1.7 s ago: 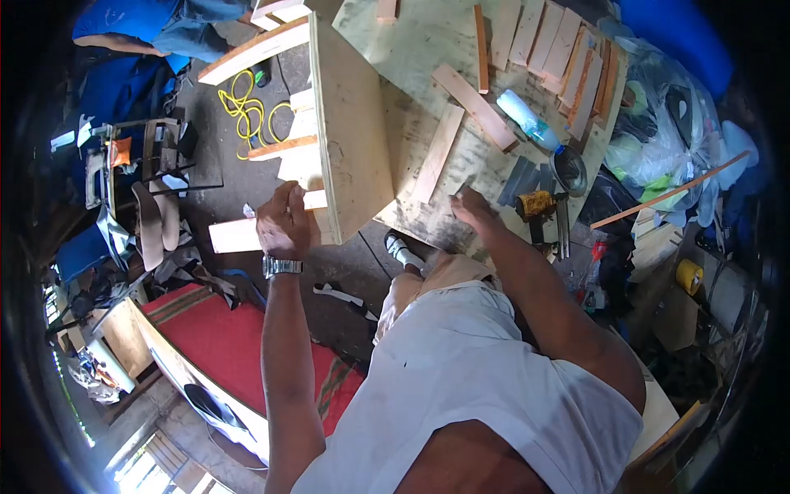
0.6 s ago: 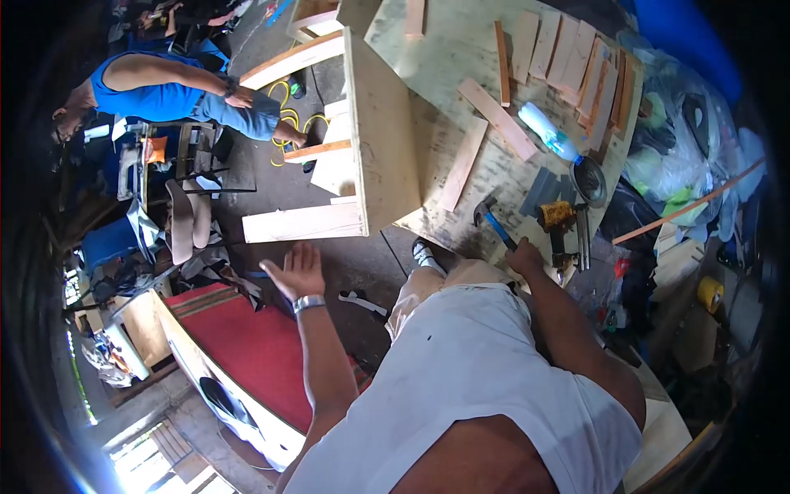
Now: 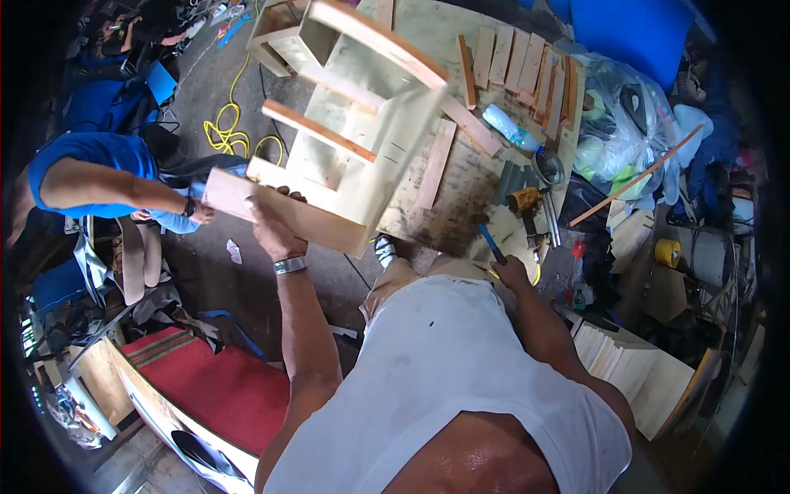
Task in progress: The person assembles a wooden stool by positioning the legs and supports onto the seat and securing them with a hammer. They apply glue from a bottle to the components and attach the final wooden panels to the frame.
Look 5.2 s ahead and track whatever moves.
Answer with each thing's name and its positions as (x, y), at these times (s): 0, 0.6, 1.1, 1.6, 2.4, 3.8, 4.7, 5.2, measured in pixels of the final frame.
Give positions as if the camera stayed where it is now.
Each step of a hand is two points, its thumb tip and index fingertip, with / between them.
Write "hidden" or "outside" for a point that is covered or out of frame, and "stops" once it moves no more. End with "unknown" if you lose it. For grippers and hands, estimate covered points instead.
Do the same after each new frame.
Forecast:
wooden frame with plywood panels and legs: (358, 142) (343, 182) (346, 190) (326, 207) (337, 219) (332, 207) (331, 202) (329, 202)
claw hammer with blue handle: (489, 238) (475, 268) (497, 279) (447, 328) (393, 285) (365, 255) (378, 281) (373, 281)
left hand: (249, 202)/(271, 187) (262, 235)/(266, 228) (274, 264)/(261, 257) (281, 276)/(262, 265) (286, 252)/(275, 243) (285, 243)/(266, 234) stops
right hand: (493, 264)/(503, 266) (478, 294)/(487, 297) (502, 304)/(508, 303) (446, 355)/(453, 355) (381, 306)/(389, 313) (366, 280)/(373, 286) (350, 276)/(355, 281) (355, 275)/(363, 279)

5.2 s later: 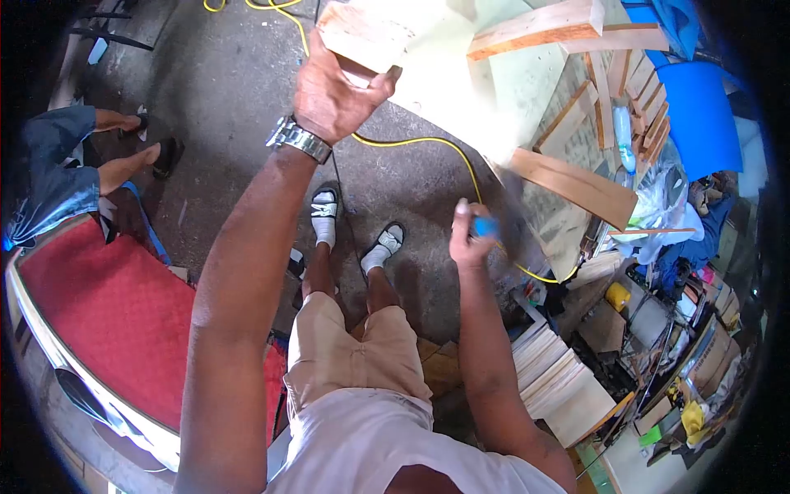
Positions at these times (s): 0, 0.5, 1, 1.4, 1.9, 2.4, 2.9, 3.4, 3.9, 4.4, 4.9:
wooden frame with plywood panels and legs: (459, 64) (461, 59) (471, 61) (468, 60) (470, 68) (467, 67) (468, 62) (468, 61) (474, 59) (482, 50) (517, 61)
claw hammer with blue handle: (489, 227) (448, 164) (465, 144) (507, 162) (575, 203) (554, 206) (498, 170) (541, 136) (505, 164) (515, 285) (640, 291)
left hand: (398, 80)/(356, 30) (395, 76)/(347, 32) (397, 74)/(352, 27) (396, 74)/(350, 26) (395, 68)/(368, 27) (400, 78)/(367, 29) (402, 75)/(365, 25) (408, 75)/(372, 24) (422, 68)/(382, 27) (409, 72)/(374, 37) (459, 93)/(422, 56)
right hand: (457, 204)/(460, 214) (441, 202)/(446, 218) (467, 188)/(483, 200) (474, 205)/(476, 211) (514, 220)/(502, 226) (483, 207)/(478, 214) (468, 189)/(467, 202) (486, 173)/(486, 180) (468, 193)/(470, 210) (475, 282)/(472, 298) (555, 285)/(561, 280)

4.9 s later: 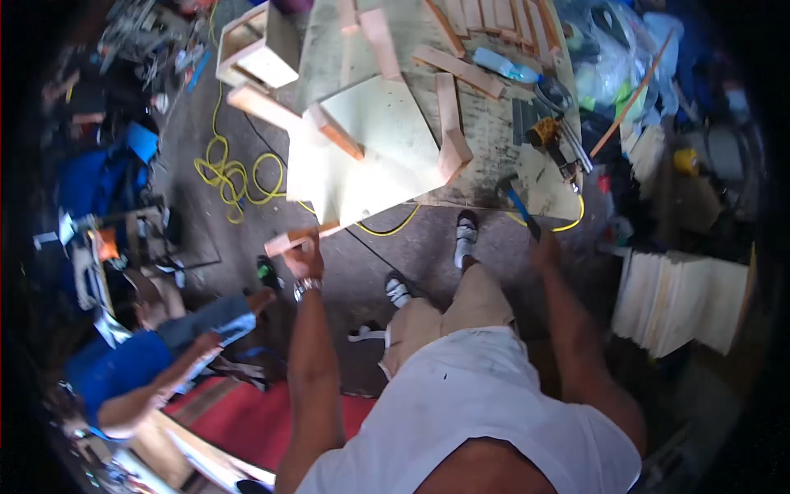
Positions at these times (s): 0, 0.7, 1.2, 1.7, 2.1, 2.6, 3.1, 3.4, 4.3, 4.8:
wooden frame with plywood panels and legs: (362, 151) (336, 105) (332, 97) (332, 97) (353, 105) (352, 110) (347, 107) (354, 115) (372, 91) (368, 95)
claw hammer with blue handle: (520, 206) (518, 168) (512, 167) (512, 168) (510, 162) stops
left hand: (318, 231)/(300, 229) (225, 179)/(248, 187) (272, 205)/(270, 207) (383, 139)/(365, 138) (388, 151)/(371, 149) (389, 145)/(371, 145) (389, 144)/(372, 140) (386, 149)/(368, 149) (384, 162)/(361, 165) (386, 168)/(362, 170)
right hand: (532, 238)/(540, 228) (537, 195)/(537, 183) (514, 208)/(524, 203) (517, 204)/(520, 201) (533, 193)/(534, 193) (505, 146)/(509, 149) (406, 73)/(417, 86) (398, 79)/(409, 90) (412, 85)/(420, 95) (416, 85)/(426, 95)

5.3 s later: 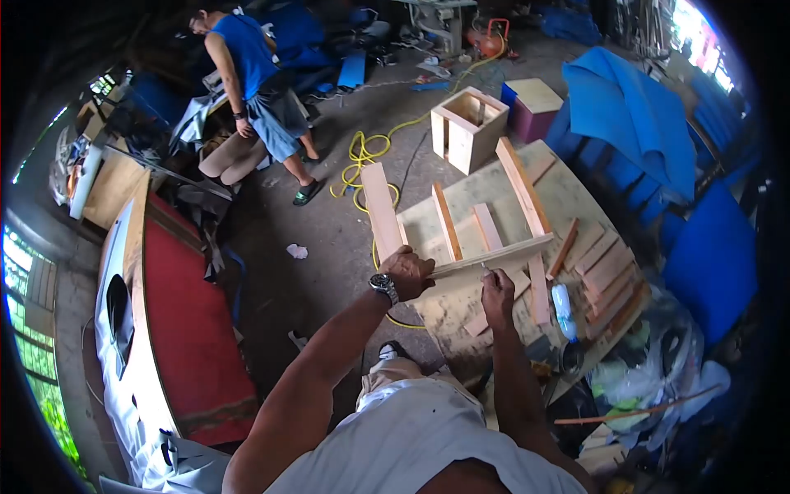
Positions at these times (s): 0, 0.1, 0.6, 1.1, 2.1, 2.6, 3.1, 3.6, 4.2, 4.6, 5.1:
wooden frame with plywood panels and legs: (469, 253) (467, 250) (467, 250) (465, 231) (467, 265) stops
left hand: (431, 285)/(422, 273) (432, 285)/(423, 273) (431, 285)/(423, 272) (415, 286)/(408, 260) (259, 402)/(263, 405) (223, 368)/(227, 375) (218, 329)/(222, 335) (216, 286)/(218, 287) (199, 239)/(201, 244) (187, 221)/(189, 225) (173, 157)/(175, 160)
right hand: (486, 275)/(486, 283) (486, 275)/(486, 282) (489, 276)/(488, 279) (484, 338)/(490, 334) (347, 294)/(356, 297) (337, 264)/(345, 262) (300, 231)/(307, 231) (288, 288)/(294, 291) (265, 154)/(272, 145) (206, 157)/(209, 145) (214, 158)/(217, 150)

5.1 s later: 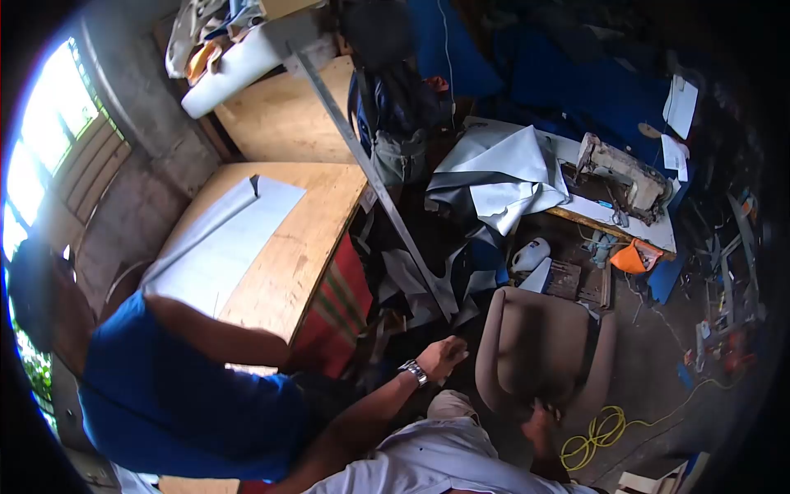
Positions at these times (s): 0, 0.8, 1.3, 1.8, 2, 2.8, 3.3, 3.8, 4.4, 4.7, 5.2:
left hand: (465, 356)/(461, 348) (429, 287)/(425, 288) (451, 272)/(449, 274) (527, 403)/(538, 392) (543, 447)/(566, 427) (552, 440)/(564, 416) (579, 430)/(587, 415) outside outside outside unknown
right hand: (521, 420)/(538, 398) (522, 416)/(546, 417) (502, 384)/(512, 397) (489, 421)/(504, 419) outside outside outside outside outside outside outside

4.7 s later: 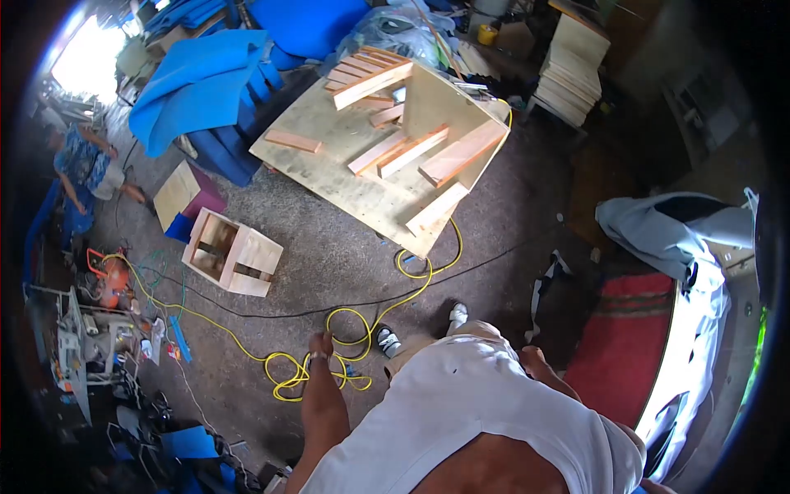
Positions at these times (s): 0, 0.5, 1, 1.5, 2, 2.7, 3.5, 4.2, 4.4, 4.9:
wooden frame with plywood panels and legs: (430, 138) (430, 138) (430, 138) (430, 138) (430, 138) (416, 129) (422, 131) (407, 133) stops
claw hammer with blue handle: hidden (476, 122) (476, 122) (476, 122) (476, 122) (474, 123) (466, 100) (448, 91) (457, 86) (464, 94)
left hand: (332, 337)/(328, 335) (560, 217)/(549, 187) (565, 145)/(554, 138) (559, 142)/(549, 136) (530, 93)/(520, 85) (485, 94)/(471, 90) (483, 95)/(476, 94) (479, 100)/(468, 98) (479, 101)/(469, 100) (478, 97)/(461, 97)
right hand: (515, 351)/(520, 358) (542, 334)/(542, 336) (589, 295)/(588, 298) (601, 246)/(601, 251) (575, 180)/(576, 181) (509, 117)/(503, 113) (496, 76)/(492, 77) (492, 68)/(490, 71) (499, 63)/(496, 66) (494, 71)/(489, 71)

